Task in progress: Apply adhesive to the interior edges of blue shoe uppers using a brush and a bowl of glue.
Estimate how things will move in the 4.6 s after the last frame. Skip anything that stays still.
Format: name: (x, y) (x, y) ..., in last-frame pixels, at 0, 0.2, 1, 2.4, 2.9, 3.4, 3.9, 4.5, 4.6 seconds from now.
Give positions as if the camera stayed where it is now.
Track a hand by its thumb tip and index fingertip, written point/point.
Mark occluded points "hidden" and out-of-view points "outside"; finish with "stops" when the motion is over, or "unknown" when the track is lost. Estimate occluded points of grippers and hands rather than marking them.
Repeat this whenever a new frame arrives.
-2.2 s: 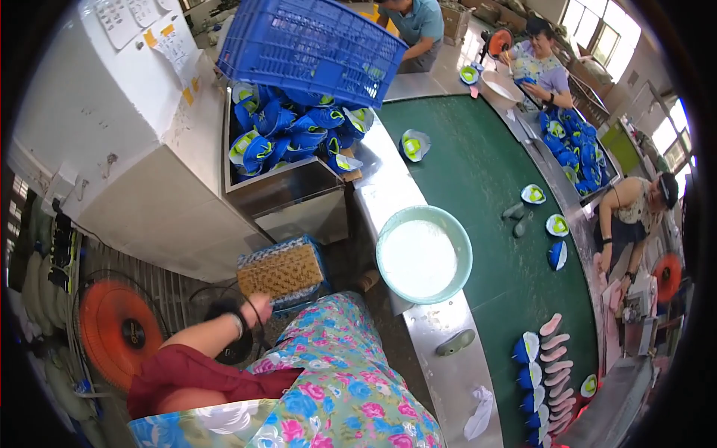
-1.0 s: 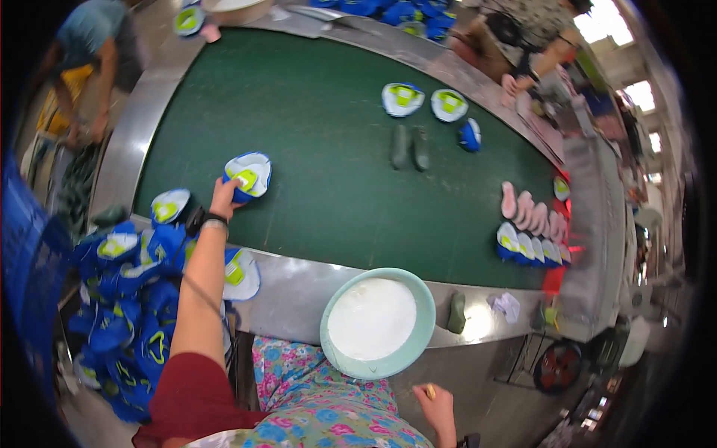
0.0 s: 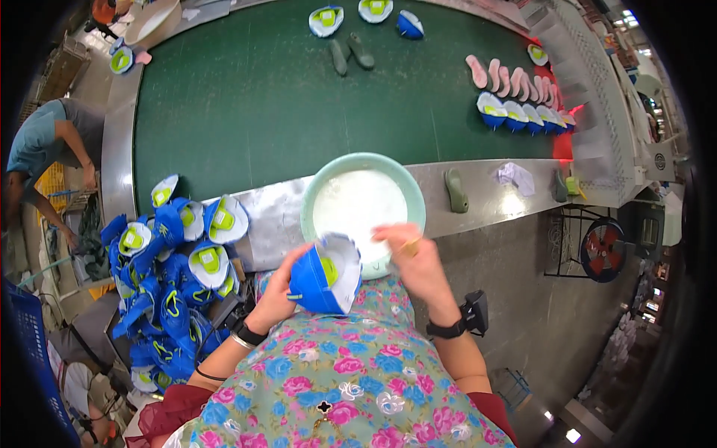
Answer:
wooden-handled glue brush: (410, 248) (406, 229) (395, 222) (423, 210) (361, 121) (329, 131) (312, 208) (372, 225) (370, 227)
blue shoe upper: (326, 274) (326, 317) (352, 245) (344, 221) (351, 114) (374, 103) stops
blue shoe upper: (225, 220) (225, 220) (225, 220) (225, 220) (225, 220) (234, 183) (285, 183) (317, 294) (313, 272)
left hand: (316, 291)/(310, 248) (318, 324)/(329, 301) (327, 248)/(334, 233) (324, 222)/(331, 209) (273, 168)/(266, 144) (222, 190)/(206, 182) (283, 217)/(267, 175) (304, 297)/(302, 269) (299, 284)/(294, 255)
right hand: (389, 240)/(380, 238) (408, 222)/(405, 225) (390, 227)/(390, 215) (420, 196)/(417, 202) (358, 137)/(360, 126) (328, 134)/(321, 124) (302, 227)/(298, 208) (365, 227)/(369, 222) (364, 230)/(368, 223)

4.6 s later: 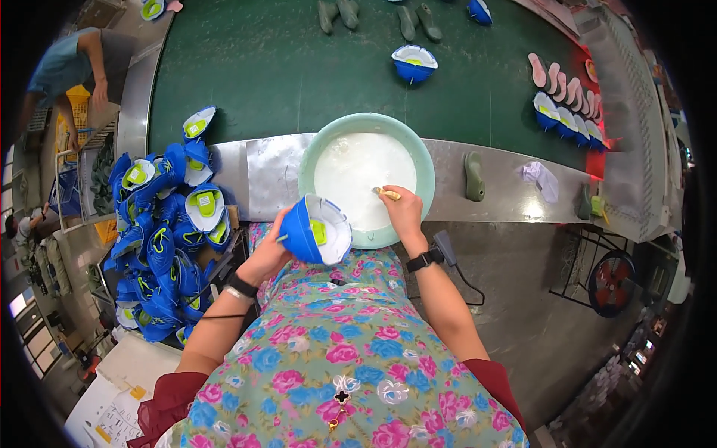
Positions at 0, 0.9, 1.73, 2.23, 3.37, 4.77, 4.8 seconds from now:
wooden-handled glue brush: (388, 194) (398, 209) (451, 167) (462, 124) (562, 147) (556, 151) (555, 152)
blue shoe upper: (315, 231) (335, 179) (341, 179) (445, 110) (448, 45) stops
blue shoe upper: (479, 11) (479, 11) (479, 11) (479, 11) (483, 16) (512, 25) (512, 25)
blue shoe upper: outside outside outside outside outside (470, 10) (470, 9)
left hand: (299, 242)/(299, 210) (313, 185)/(311, 160) (321, 176)/(326, 158) (400, 152)/(394, 110) (480, 24)/(453, 16) (456, 7)/outside (456, 6)/outside
right hand: (381, 196)/(386, 190) (394, 204)/(397, 205) (425, 161)/(421, 159) (453, 143)/(452, 132) (558, 141)/(554, 142) (547, 144)/(544, 147) (546, 145)/(542, 148)

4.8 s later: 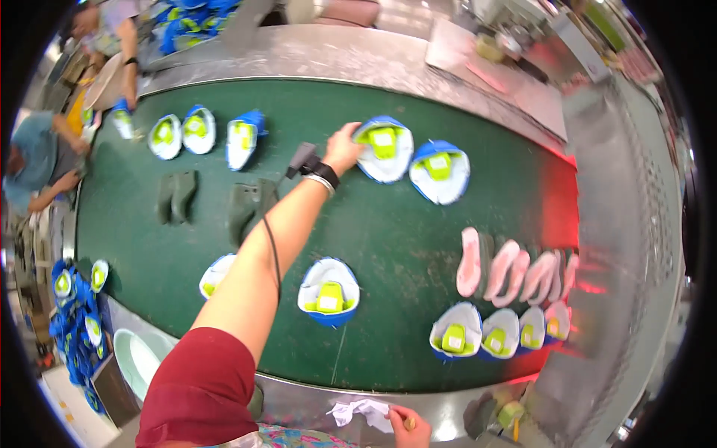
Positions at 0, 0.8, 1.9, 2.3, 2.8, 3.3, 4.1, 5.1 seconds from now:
wooden-handled glue brush: (409, 423) (386, 409) (404, 336) (434, 331) (396, 320) (185, 266) (169, 195) (453, 248)
blue shoe upper: (329, 291) (329, 291) (396, 305) (424, 301) (422, 315) stops
blue shoe upper: (217, 277) (217, 277) (217, 277) (297, 295) (364, 298) stops
blue shoe upper: (382, 149) (400, 158) stops
blue shoe upper: (243, 140) (289, 130) (305, 148) stops
green shoe last: hidden hidden (150, 188) (150, 188) (150, 188) (150, 188) (154, 190) (375, 229)
left hand: (361, 145)/(359, 126) (303, 150)/(301, 141) (215, 276)/(200, 264) (293, 292)/(287, 284) (268, 317)/(272, 309) (132, 252)/(130, 247) (158, 208)/(154, 199) (383, 245)/(365, 220)
right hand: (394, 415)/(394, 410) (370, 400)/(372, 395) (390, 333)/(391, 328) (416, 329)/(422, 315) (386, 322)/(389, 314) (177, 275)/(189, 270) (156, 204)/(178, 184) (441, 251)/(464, 232)

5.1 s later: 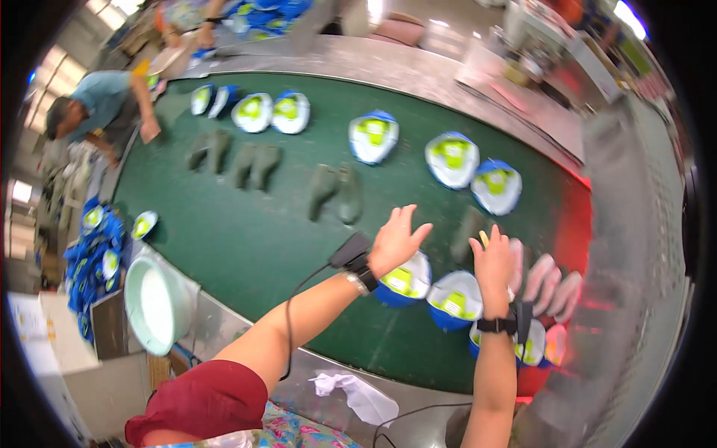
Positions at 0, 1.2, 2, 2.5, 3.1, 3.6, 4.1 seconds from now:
wooden-handled glue brush: (485, 240) (318, 200) (490, 259) (494, 234) (501, 241) (338, 183) (276, 181)
green shoe last: (244, 166) (290, 163) (468, 236) stops
green shoe last: (266, 166) (331, 175) (476, 254) (491, 225) (497, 235) (489, 246) (489, 246)
green shoe last: (199, 151) (199, 151) (199, 151) (199, 151) (199, 151) (199, 151) (237, 154)
green shoe last: (220, 149) (220, 149) (220, 149) (220, 149) (220, 149) (220, 149) (242, 152)
left hand: (426, 228)/(412, 205) (285, 189)/(278, 174) (360, 265)/(351, 244) (324, 267)/(321, 249) (325, 272)/(324, 255) (199, 214)/(195, 206) (266, 186)/(259, 159)
right hand: (475, 241)/(496, 226) (309, 200)/(338, 182) (471, 257)/(481, 263) (486, 240)/(512, 230) (486, 242)/(507, 236) (332, 186)/(343, 179) (272, 185)/(295, 164)

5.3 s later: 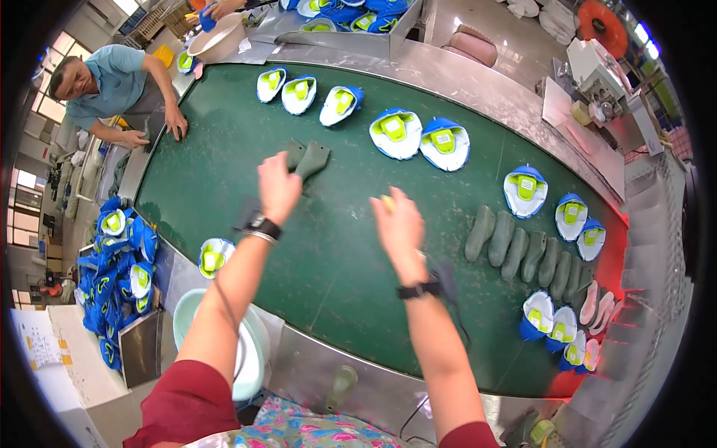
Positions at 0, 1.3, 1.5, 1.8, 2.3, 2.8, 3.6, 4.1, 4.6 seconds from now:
wooden-handled glue brush: (389, 204) (250, 220) (185, 203) (189, 203) (256, 190) (295, 263) (334, 276) (337, 277) (368, 299)
green shoe last: (292, 155) (326, 182) stops
green shoe last: (313, 160) (402, 192) stops
blue shoe upper: (215, 258) (215, 258) (215, 258) (215, 258) (215, 258) (215, 258) (215, 258) (290, 291) (326, 277)
blue shoe upper: hidden (142, 291) (142, 291) (142, 291) (142, 291) (172, 267) (350, 254) stops
blue shoe upper: hidden (138, 268) (138, 268) (169, 239) (280, 281) stops
blue shoe upper: hidden (120, 261) (120, 261) (158, 226) (320, 189) stops
blue shoe upper: hidden hidden hidden hidden (256, 133) (256, 133) (256, 133) (214, 154) (235, 195)
left hand: (292, 173)/(285, 152) (107, 295)/(90, 301) (105, 257)/(86, 256) (129, 241)/(119, 229) (155, 226)/(151, 209) (178, 287)/(158, 272) (215, 224)/(210, 220) (216, 166)/(204, 151) (232, 202)/(226, 196)
right hand: (376, 202)/(395, 189) (236, 238)/(246, 212) (174, 220)/(192, 201) (187, 215)/(190, 204) (246, 214)/(261, 188) (282, 289)/(297, 265) (318, 280)/(336, 287) (327, 295)/(337, 292) (355, 301)/(364, 295)

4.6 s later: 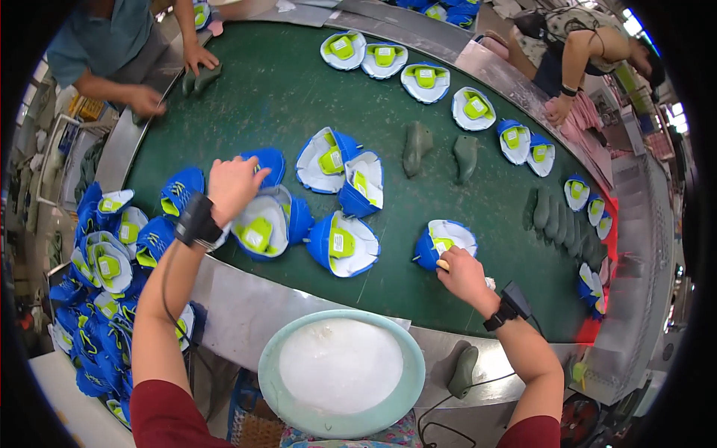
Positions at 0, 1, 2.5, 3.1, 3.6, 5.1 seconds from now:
wooden-handled glue brush: (450, 268) (524, 391) (369, 419) (533, 388) (598, 348) (471, 330)
blue shoe upper: (446, 245) (526, 447) (282, 447) outside (593, 294) (595, 290)
blue shoe upper: (344, 243) (344, 243) (344, 243) (344, 243) (344, 243) (458, 311)
left hand: (267, 176)/(254, 170) (469, 428)/(473, 390) (268, 412)/(256, 391) (444, 413)/(448, 394) (545, 289)/(544, 274) (429, 335)/(416, 304)
right hand: (437, 272)/(443, 264) (510, 404)/(500, 402) (356, 430)/(361, 422) (524, 395)/(524, 388) (604, 337)/(598, 340) (467, 347)/(469, 332)

